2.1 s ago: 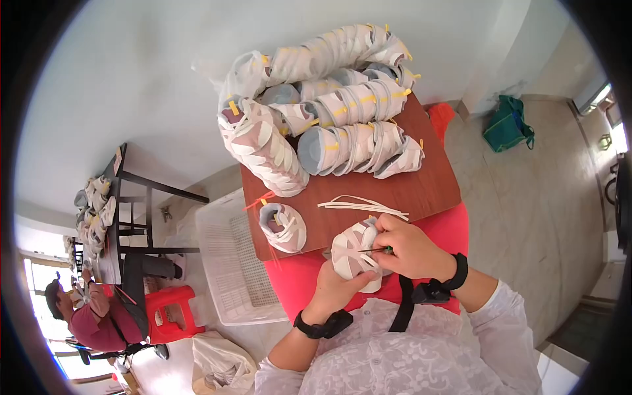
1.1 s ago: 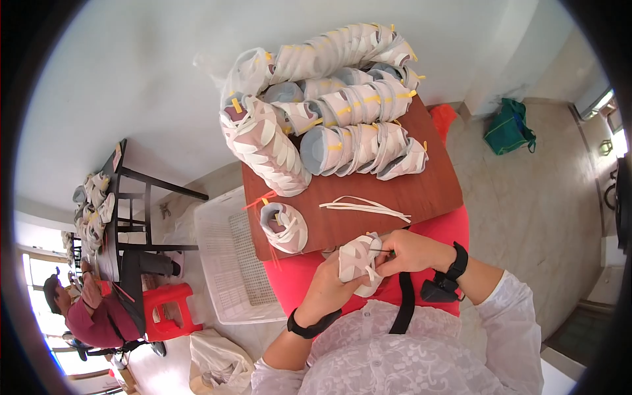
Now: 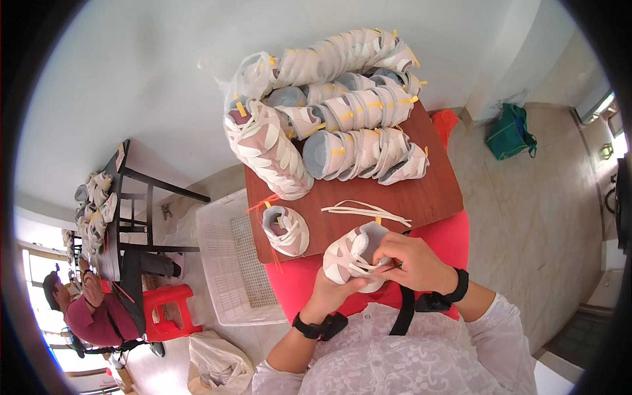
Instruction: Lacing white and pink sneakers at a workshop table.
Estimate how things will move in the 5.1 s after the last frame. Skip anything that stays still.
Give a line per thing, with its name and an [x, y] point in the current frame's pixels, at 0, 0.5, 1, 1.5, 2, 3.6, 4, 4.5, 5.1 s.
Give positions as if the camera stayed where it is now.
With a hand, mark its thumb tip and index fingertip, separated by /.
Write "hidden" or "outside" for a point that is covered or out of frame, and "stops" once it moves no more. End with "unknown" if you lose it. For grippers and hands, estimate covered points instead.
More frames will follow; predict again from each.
white and pink laced sneaker: [354, 257] [354, 253] [352, 247] [350, 251] [355, 255] [354, 239] [353, 238] [349, 240] [355, 251]
green-handled lacing awl: [389, 269] [390, 270] [405, 272] [386, 268] [382, 263] [370, 269] [366, 271] [388, 255] [388, 254]
left hand: [364, 278]/[354, 254] [343, 262]/[347, 239] [340, 270]/[342, 239] [339, 270]/[340, 241] [344, 271]/[348, 241] [351, 263]/[345, 241] [360, 264]/[351, 247] [346, 262]/[343, 243] [343, 260]/[337, 238]
right hand: [378, 274]/[379, 264] [380, 266]/[376, 257] [383, 264]/[395, 250] [383, 260]/[380, 246] [378, 270]/[385, 255] [367, 267]/[369, 256] [369, 267]/[371, 263] [375, 261]/[377, 241] [378, 262]/[386, 248]

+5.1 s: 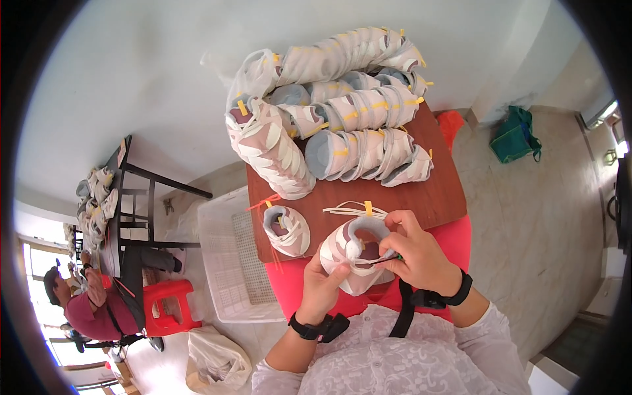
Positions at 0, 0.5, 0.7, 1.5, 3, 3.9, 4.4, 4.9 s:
white and pink laced sneaker: [355, 254] [341, 244] [337, 249] [369, 237] [381, 237] [377, 257] [376, 262] [387, 266]
green-handled lacing awl: [389, 259] [373, 295] [365, 310] hidden hidden [404, 313] [405, 310] [395, 334]
left hand: [344, 263]/[338, 240] [329, 274]/[333, 242] [326, 271]/[337, 236] [355, 275]/[353, 260] [364, 278]/[371, 275] [362, 294]/[365, 293] [365, 301]/[369, 301] [363, 303]/[366, 301]
right hand: [379, 266]/[388, 252] [372, 272]/[368, 263] [359, 287]/[348, 273] [380, 275]/[373, 264] [389, 272]/[385, 261] [387, 293]/[382, 291] [387, 304]/[379, 302] [390, 306]/[381, 301]

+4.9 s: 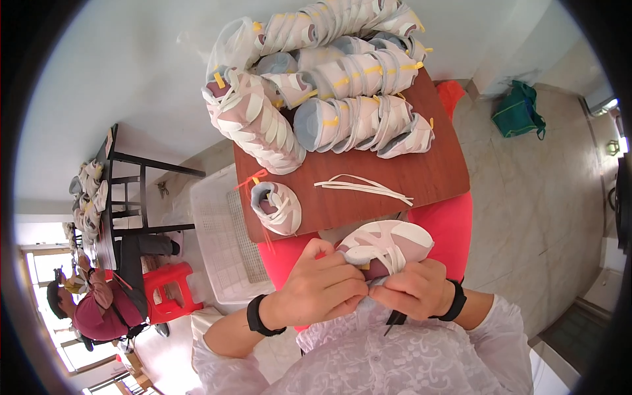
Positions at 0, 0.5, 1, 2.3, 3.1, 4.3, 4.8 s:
white and pink laced sneaker: [383, 249] [380, 241] [372, 241] [367, 267] [365, 281] [371, 262] [379, 255]
green-handled lacing awl: [391, 325] [386, 301] [383, 316] [374, 257] [367, 274] [392, 235] [397, 223]
left hand: [357, 289]/[360, 289] [355, 279]/[361, 273] [346, 280]/[350, 281] [347, 246]/[349, 234] [352, 250]/[349, 236] [360, 257]/[360, 244] [367, 238]/[363, 229]
right hand: [386, 293]/[376, 289] [381, 278]/[375, 274] [382, 279]/[376, 278] [376, 261]/[371, 253] [381, 266]/[372, 265] [376, 242]/[381, 239] [378, 233]/[383, 229]

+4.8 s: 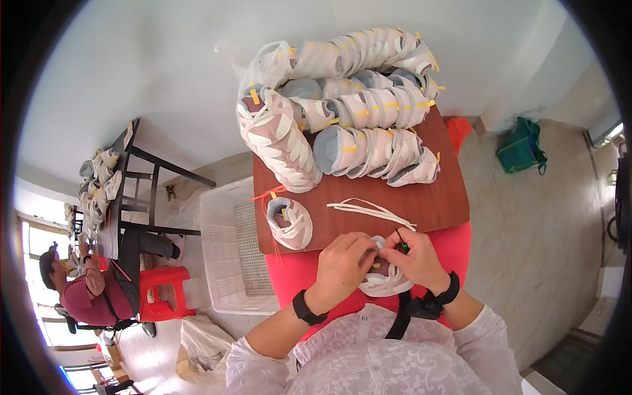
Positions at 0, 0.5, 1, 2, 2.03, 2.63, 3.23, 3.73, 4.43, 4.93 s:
white and pink laced sneaker: [383, 272] [386, 267] [387, 267] [381, 265] [381, 265] [384, 269] [381, 272] [377, 267] [381, 237] [368, 250]
green-handled lacing awl: [402, 244] [395, 240] [394, 236] [406, 242] [406, 241] [397, 249] hidden hidden hidden [406, 229]
left hand: [373, 255]/[371, 247] [370, 245]/[368, 239] [372, 246]/[369, 240] [362, 244]/[369, 231] [362, 243]/[369, 231] [363, 248]/[376, 239] [365, 255]/[376, 244] [364, 252]/[373, 241] [365, 257]/[359, 234] [358, 259]/[362, 230]
right hand: [384, 252]/[389, 249] [388, 251]/[392, 245] [386, 247]/[393, 241] [395, 248]/[391, 236] [396, 248]/[393, 235] [393, 256]/[390, 249] [388, 262]/[392, 252] [384, 260]/[390, 245] [395, 234]/[385, 215] [383, 244]/[384, 222]

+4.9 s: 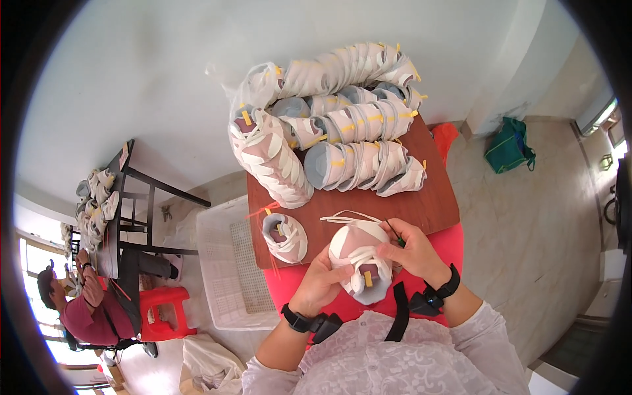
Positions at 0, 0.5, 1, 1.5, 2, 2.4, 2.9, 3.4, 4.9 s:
white and pink laced sneaker: [361, 259] [361, 270] [338, 256] [354, 248] [353, 249] [301, 207] [254, 112] [267, 128] [267, 127]
green-handled lacing awl: [397, 236] [395, 249] [386, 270] [388, 244] [383, 254] [331, 176] [275, 97] hidden hidden
left hand: [352, 267]/[355, 240] [341, 287]/[346, 251] [330, 276]/[331, 245] [353, 267]/[346, 247] [325, 256]/[333, 240] [286, 215]/[269, 189] [240, 131]/[224, 111] [253, 149]/[241, 138] [243, 135]/[232, 122]
right hand: [376, 252]/[376, 231] [377, 261]/[372, 254] [370, 274]/[372, 265] [379, 256]/[381, 258] [375, 261]/[374, 242] [316, 200]/[319, 165] [262, 108]/[265, 88] [278, 129]/[283, 112] [283, 112]/[290, 102]

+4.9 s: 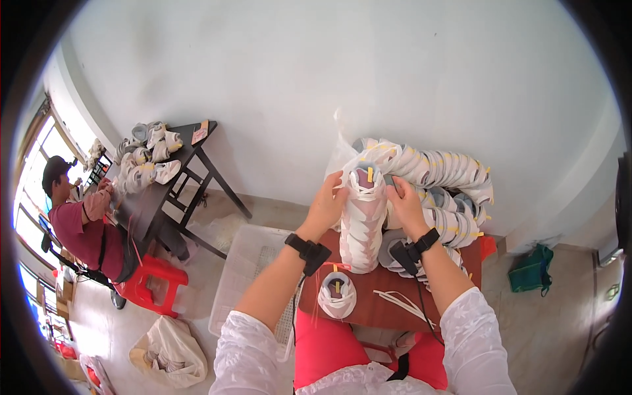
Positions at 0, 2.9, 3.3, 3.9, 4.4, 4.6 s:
green-handled lacing awl: hidden [461, 296] [456, 308] hidden hidden hidden
right hand: [389, 187]/[394, 178] [452, 297]/[445, 301] [447, 304]/[443, 306] [447, 280]/[468, 269] [454, 281]/[468, 270] [457, 279]/[467, 272]

